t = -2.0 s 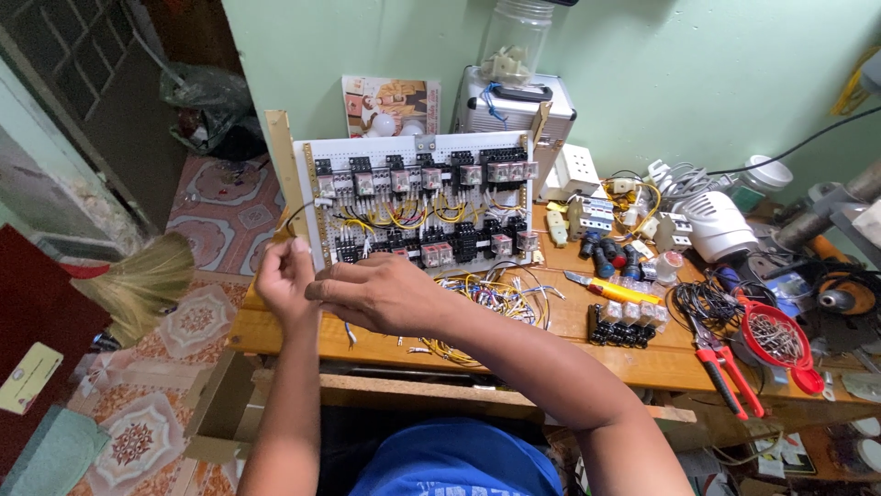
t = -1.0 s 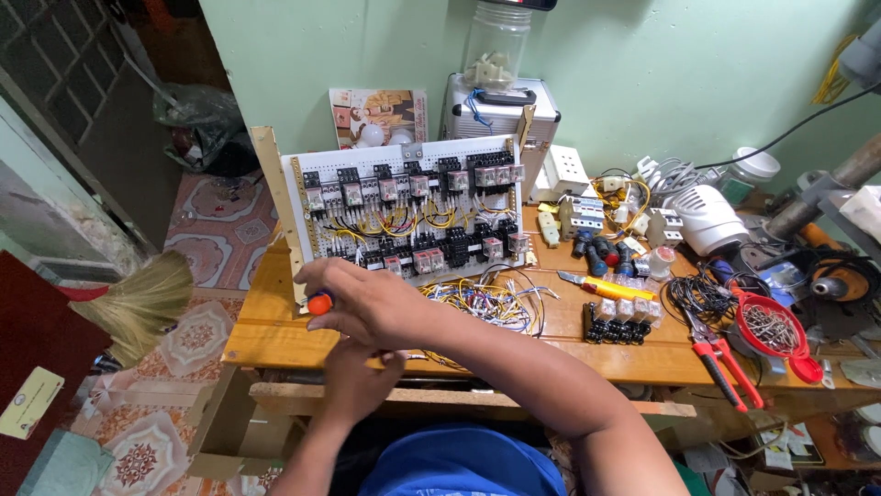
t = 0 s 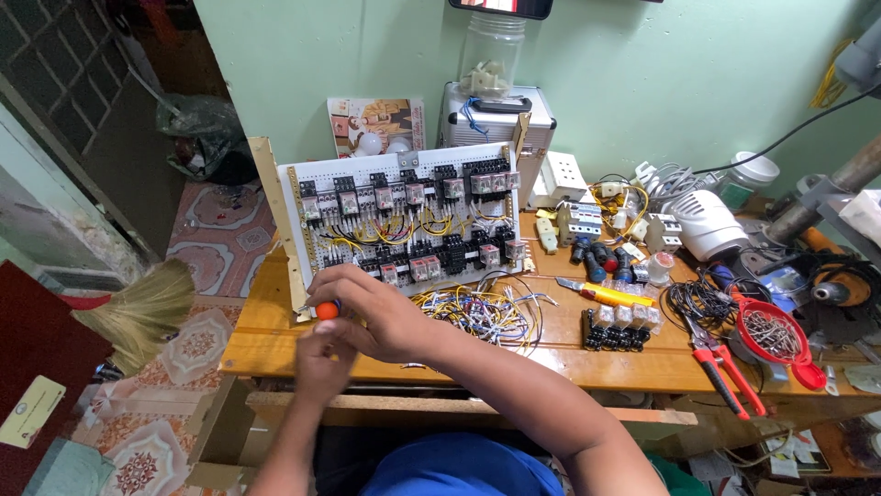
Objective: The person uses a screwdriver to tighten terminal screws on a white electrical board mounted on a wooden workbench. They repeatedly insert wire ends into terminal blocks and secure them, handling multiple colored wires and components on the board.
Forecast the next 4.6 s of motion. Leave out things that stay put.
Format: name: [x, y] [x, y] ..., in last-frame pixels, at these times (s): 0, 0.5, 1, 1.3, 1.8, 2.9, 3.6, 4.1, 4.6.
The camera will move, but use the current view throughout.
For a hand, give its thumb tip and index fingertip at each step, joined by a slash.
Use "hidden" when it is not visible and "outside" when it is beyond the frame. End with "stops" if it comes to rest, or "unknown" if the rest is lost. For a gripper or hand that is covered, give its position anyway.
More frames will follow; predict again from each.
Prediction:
orange and blue screwdriver: [328, 309] [338, 308] [331, 315] [330, 321] [336, 312] [359, 282] [341, 291] [328, 297] [344, 313]
left hand: [356, 330]/[362, 342] [321, 257]/[321, 254] [329, 260]/[326, 256] [325, 260]/[323, 252] [327, 254]/[327, 244] [318, 249]/[321, 247] [333, 251]/[323, 243] [330, 249]/[318, 245] [306, 274]/[296, 261]
right hand: [319, 325]/[310, 301] [326, 326]/[315, 309] [323, 342]/[314, 320] [319, 352]/[315, 322] [331, 349]/[322, 325] [376, 301]/[366, 288] [316, 307]/[321, 301] [321, 310]/[307, 300] [317, 323]/[320, 310]

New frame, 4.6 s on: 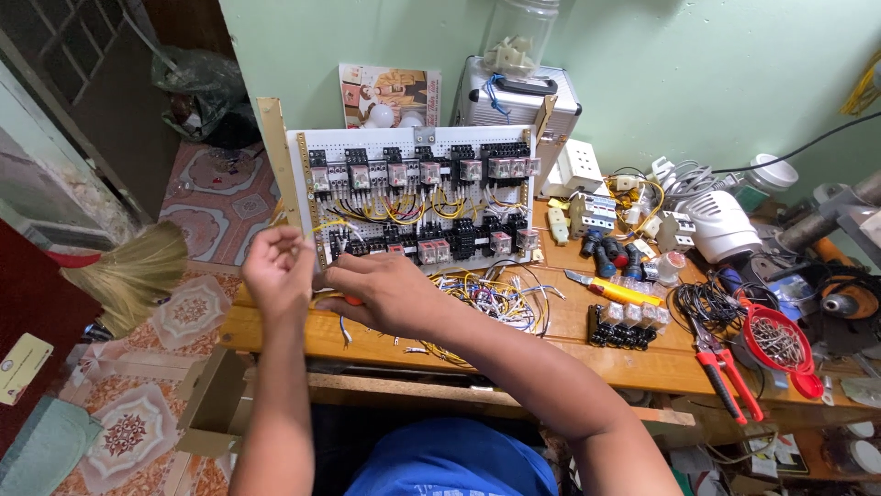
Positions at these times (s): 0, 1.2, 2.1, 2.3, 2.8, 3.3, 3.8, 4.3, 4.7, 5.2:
orange and blue screwdriver: [350, 295] [336, 281] [332, 280] [336, 280] [333, 279] [325, 287] [326, 288] [349, 284] [348, 290] [355, 285]
left hand: [308, 250]/[298, 235] [415, 318]/[411, 314] [413, 317]/[410, 314] [413, 316]/[410, 312] [411, 315]/[408, 313] [412, 313]/[409, 311] [410, 311]/[408, 311] [385, 320]/[383, 324] [327, 265]/[325, 242] [331, 264]/[341, 239]
right hand: [322, 304]/[326, 290] [322, 307]/[319, 275] [328, 291]/[317, 273] [320, 305]/[329, 269] [329, 291]/[313, 272] [316, 308]/[314, 275] [314, 308]/[315, 277] [336, 297]/[332, 270] [336, 305]/[331, 277] [342, 299]/[338, 272]

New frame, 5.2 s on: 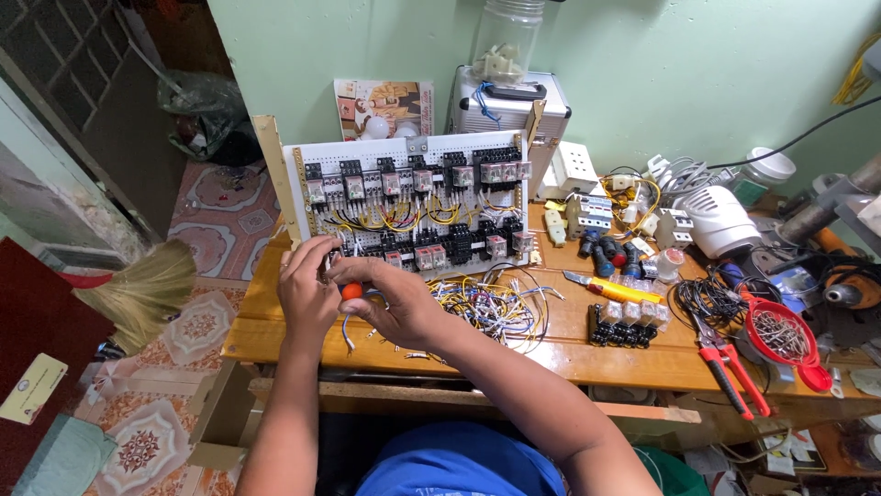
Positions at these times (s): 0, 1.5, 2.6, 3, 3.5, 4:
orange and blue screwdriver: [351, 288] [339, 269] [336, 294] [337, 282] [338, 267] [340, 274]
short black wire with white ends: hidden [321, 239] [312, 230] [313, 303] hidden hidden
left hand: [330, 270]/[339, 245] [329, 246]/[332, 236] [306, 251]/[303, 232] [322, 320]/[314, 298] [399, 333]/[399, 332] [407, 331]/[410, 315]
right hand: [339, 303]/[334, 276] [334, 294]/[330, 288] [334, 300]/[319, 284] [334, 293]/[317, 271] [332, 280]/[319, 255] [326, 293]/[331, 265]

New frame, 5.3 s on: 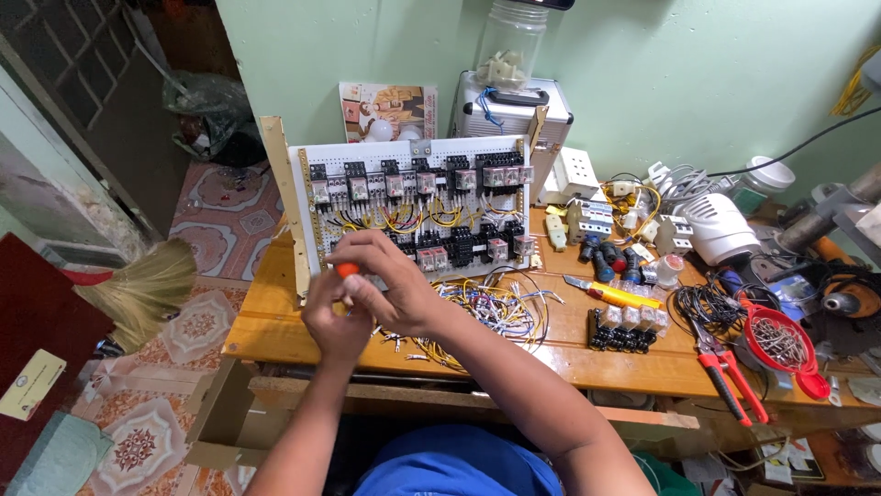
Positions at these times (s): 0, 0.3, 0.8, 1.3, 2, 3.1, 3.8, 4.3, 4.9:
orange and blue screwdriver: [347, 269] [352, 278] [354, 282] [347, 288] [353, 280] [348, 289] [354, 288] hidden hidden
left hand: [362, 279]/[362, 287] [326, 240]/[328, 236] [342, 239]/[342, 236] [350, 239]/[344, 233] [345, 238]/[340, 236] [342, 239]/[337, 234] [344, 239]/[337, 236] [343, 234]/[336, 230] [337, 231]/[324, 226]
right hand: [343, 282]/[330, 258] [331, 295]/[337, 262] [331, 305]/[335, 270] [334, 310]/[324, 281] [343, 311]/[340, 288] [338, 327]/[333, 302] [337, 294]/[335, 286] [338, 276]/[329, 264] [342, 288]/[344, 282]

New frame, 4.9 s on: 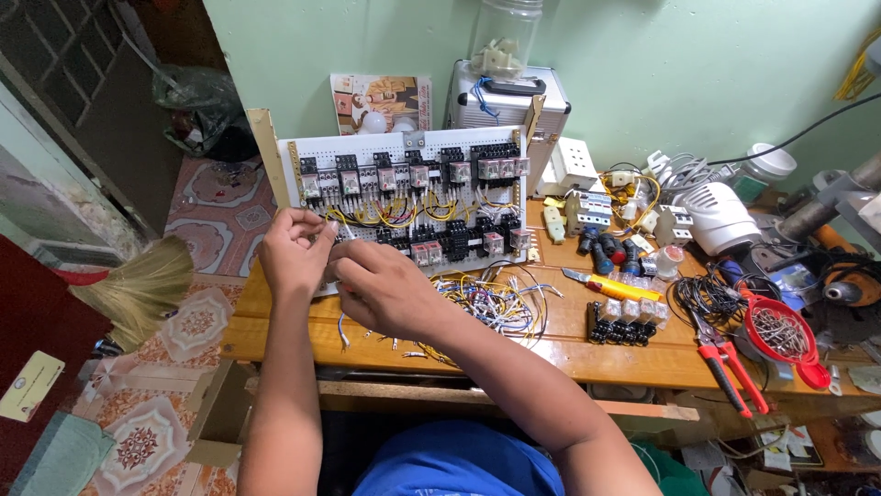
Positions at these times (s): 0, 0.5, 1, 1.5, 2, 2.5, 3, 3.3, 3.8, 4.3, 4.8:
orange and blue screwdriver: hidden [347, 280] [351, 282] [349, 276] [354, 282] [346, 281] [340, 285] [344, 294] [573, 183] [567, 187] [583, 181]
short yellow wire with white ends: [328, 220] [311, 289] hidden hidden hidden hidden hidden hidden hidden hidden hidden
left hand: [332, 228]/[318, 223] [312, 294]/[300, 294] [376, 326]/[366, 327] [379, 328]/[368, 324] [385, 333]/[364, 319] [386, 334]/[365, 324] [383, 337]/[366, 321] [378, 334]/[365, 322] [413, 288]/[408, 275] [451, 247]/[441, 235] [480, 213]/[470, 202]
right hand: [337, 287]/[339, 281] [333, 295]/[327, 274] [339, 298]/[337, 276] [341, 299]/[348, 267] [339, 315]/[345, 273] [341, 301]/[334, 270] [332, 301]/[325, 277] [340, 313]/[326, 289] [615, 132]/[590, 131] [610, 154]/[588, 166] [616, 145]/[609, 158]

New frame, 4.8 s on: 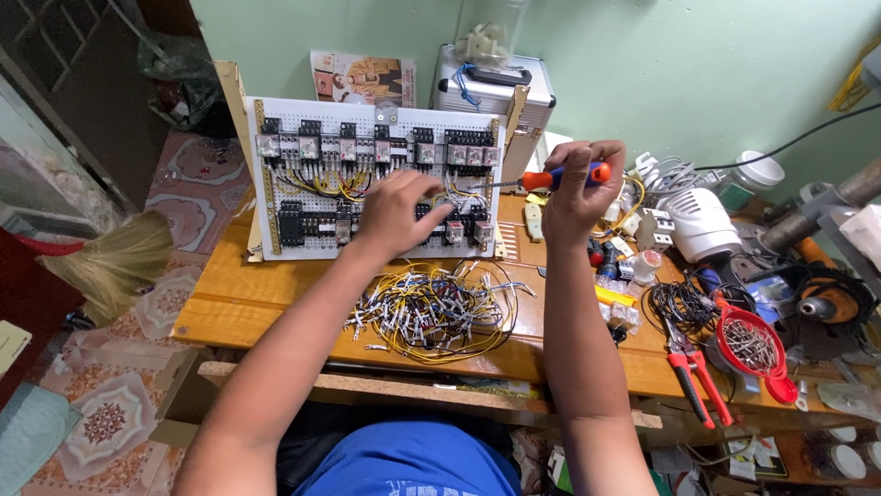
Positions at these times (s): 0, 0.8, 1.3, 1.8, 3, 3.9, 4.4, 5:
orange and blue screwdriver: [553, 179] [489, 178] [484, 178] [472, 181] [478, 187] [464, 178] [471, 180] [469, 182]
short yellow wire with white ends: hidden [453, 195] [442, 194] [441, 192] [407, 277] hidden hidden hidden
left hand: [451, 206]/[442, 193] [444, 198]/[449, 194] [443, 196]/[448, 196] [446, 197]/[445, 200] [436, 265]/[434, 269] [435, 217]/[440, 210] [460, 200]/[455, 199] [453, 203]/[444, 206]
right hand: [588, 143]/[583, 156] [463, 174]/[492, 170] [457, 181]/[487, 172] [450, 168]/[464, 164] [446, 190]/[450, 178] [457, 188]/[468, 166] [458, 195]/[470, 168] [451, 200]/[454, 168]

